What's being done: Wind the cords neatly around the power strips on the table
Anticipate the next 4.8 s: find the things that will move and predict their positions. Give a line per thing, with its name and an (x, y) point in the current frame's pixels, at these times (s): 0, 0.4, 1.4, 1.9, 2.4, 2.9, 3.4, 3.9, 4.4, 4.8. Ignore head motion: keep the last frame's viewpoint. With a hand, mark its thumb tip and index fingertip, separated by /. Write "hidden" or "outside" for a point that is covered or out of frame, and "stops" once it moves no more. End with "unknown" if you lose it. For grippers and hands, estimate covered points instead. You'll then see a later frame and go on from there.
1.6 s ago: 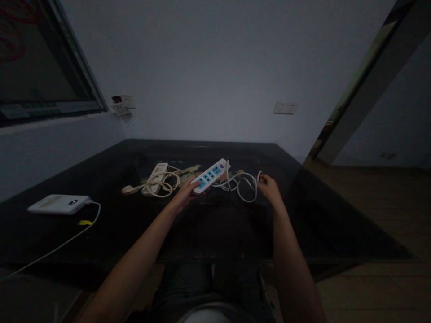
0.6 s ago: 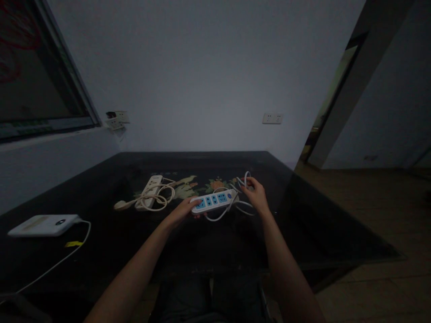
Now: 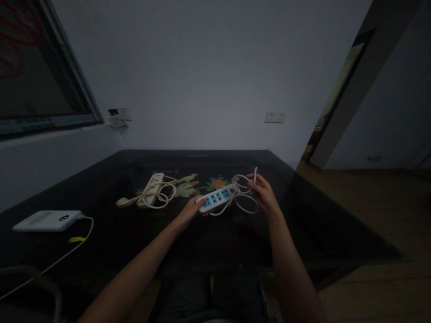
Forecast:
white power strip with blue sockets: (215, 198) (215, 191) (219, 198) (220, 199) (216, 194) (214, 191) (199, 197) (186, 214) (193, 230) (200, 238)
left hand: (209, 199)/(209, 201) (208, 197)/(208, 197) (213, 202)/(211, 202) (213, 203)/(211, 202) (208, 198)/(208, 198) (204, 198)/(203, 195) (186, 209)/(191, 206) (175, 228)/(177, 222) (177, 245)/(180, 239) (184, 253)/(183, 243)
right hand: (249, 184)/(249, 178) (252, 181)/(252, 175) (251, 183)/(251, 174) (239, 182)/(242, 183) (231, 176)/(234, 178) (234, 191)/(235, 195) (234, 214)/(235, 220) (234, 209)/(231, 217) (233, 203)/(231, 197) (227, 203)/(221, 199)

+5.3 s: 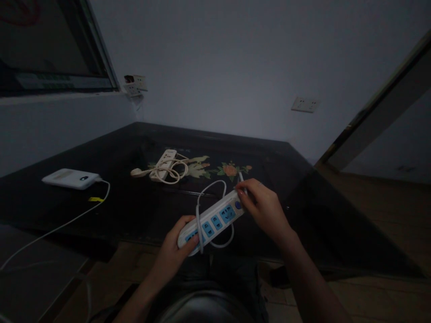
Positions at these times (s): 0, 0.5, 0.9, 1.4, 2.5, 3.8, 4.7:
white power strip with blue sockets: (215, 223) (216, 219) (219, 217) (218, 200) (194, 172) (229, 227) (210, 192)
left hand: (201, 235)/(200, 223) (203, 234)/(200, 222) (206, 232)/(201, 220) (203, 215)/(199, 206) (183, 184)/(179, 180) (202, 241)/(210, 225) (198, 206)/(196, 199)
right hand: (241, 192)/(234, 191) (226, 205)/(219, 195) (234, 212)/(226, 203) (222, 218)/(215, 207) (222, 267)/(216, 261) (214, 191)/(215, 192) (227, 206)/(222, 201)

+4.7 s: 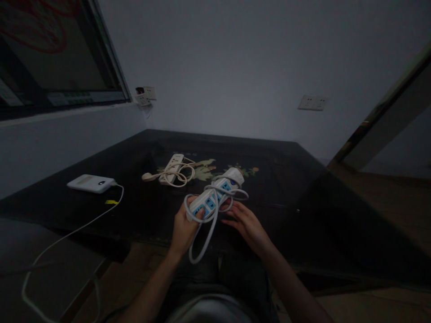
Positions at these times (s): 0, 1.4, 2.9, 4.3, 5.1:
white power strip with blue sockets: (215, 194) (214, 197) (213, 196) (218, 199) (190, 183)
left hand: (204, 208)/(202, 201) (199, 211)/(198, 205) (198, 209)/(200, 203) (197, 211)/(201, 204) (170, 198)/(178, 192)
right hand: (233, 208)/(227, 203) (231, 214)/(227, 218) (226, 218)/(223, 217) (230, 230)/(228, 223) (274, 237)/(271, 230)

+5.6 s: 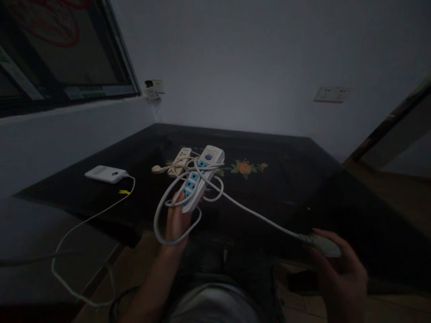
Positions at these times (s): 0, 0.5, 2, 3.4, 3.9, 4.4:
white power strip with blue sockets: (201, 177) (216, 184) (223, 219) (232, 229) (228, 220) (240, 224)
left hand: (185, 191)/(191, 185) (202, 199)/(200, 193) (214, 246)/(219, 223) (214, 261)/(222, 231) (217, 251)/(222, 226) (228, 256)/(226, 227)

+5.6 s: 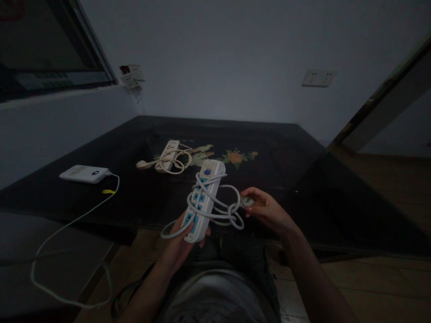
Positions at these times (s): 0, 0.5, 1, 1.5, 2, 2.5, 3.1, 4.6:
white power strip with blue sockets: (203, 199) (202, 200) (192, 184) (188, 168) (189, 160) (189, 160) (190, 163) (195, 161)
left hand: (197, 221)/(202, 213) (202, 221)/(205, 213) (196, 201)/(198, 197) (196, 176)/(195, 177) (196, 170)/(191, 168) (191, 177)/(191, 167) (186, 184)/(187, 177) (171, 165)/(171, 150)
right hand: (243, 210)/(242, 197) (261, 191)/(265, 187) (261, 194)/(266, 192) (221, 179)/(215, 176) (212, 162)/(199, 155) (199, 173)/(188, 167) (205, 192)/(198, 191) (188, 183)/(190, 165)

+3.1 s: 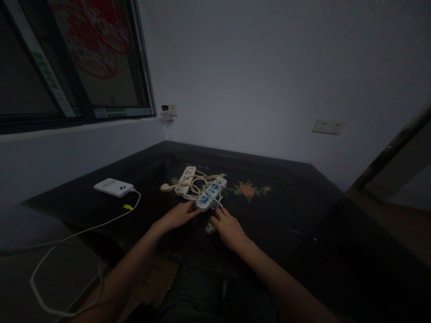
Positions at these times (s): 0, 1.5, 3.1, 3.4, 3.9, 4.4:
left hand: (201, 212)/(202, 204) (188, 190)/(190, 175) (185, 192)/(186, 176) (233, 187)/(233, 190) (251, 207)/(255, 214) (250, 208)/(254, 213)
right hand: (217, 223)/(211, 221) (201, 211)/(206, 192) (221, 207)/(220, 194) (250, 190)/(242, 191) (252, 197)/(242, 205) (250, 199)/(242, 205)

